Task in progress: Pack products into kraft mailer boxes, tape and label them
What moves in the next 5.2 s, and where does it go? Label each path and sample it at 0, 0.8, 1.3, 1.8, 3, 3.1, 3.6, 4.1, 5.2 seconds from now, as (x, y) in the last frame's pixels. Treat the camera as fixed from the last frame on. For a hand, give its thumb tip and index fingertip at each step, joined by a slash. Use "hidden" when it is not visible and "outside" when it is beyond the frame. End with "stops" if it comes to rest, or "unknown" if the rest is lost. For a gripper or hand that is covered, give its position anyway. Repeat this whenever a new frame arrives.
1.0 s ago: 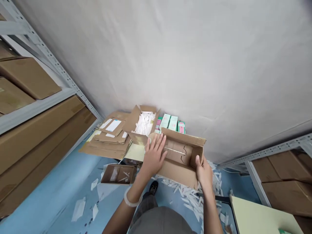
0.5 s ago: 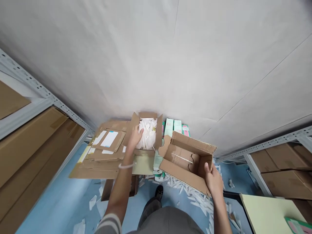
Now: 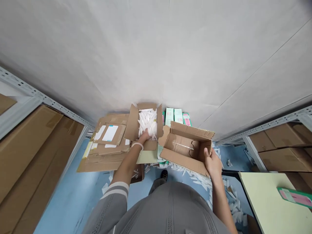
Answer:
open kraft mailer box: (186, 148) (184, 144) (184, 145) (186, 145) (231, 168) (235, 170) (292, 216) (304, 216) outside
handful of white paper strips: (147, 131) (140, 102) (186, 141) (179, 133) (244, 165) (248, 168) (307, 223) (290, 210) outside
left hand: (153, 137)/(147, 130) (140, 107)/(142, 99) (181, 140)/(201, 137) (190, 135)/(198, 129) (284, 176)/(287, 175) (290, 180)/(293, 180) outside unknown
right hand: (206, 149)/(206, 148) (206, 147)/(207, 143) (205, 148)/(207, 145) (203, 147)/(204, 144) (265, 186)/(261, 180) (269, 189)/(266, 183) outside outside outside

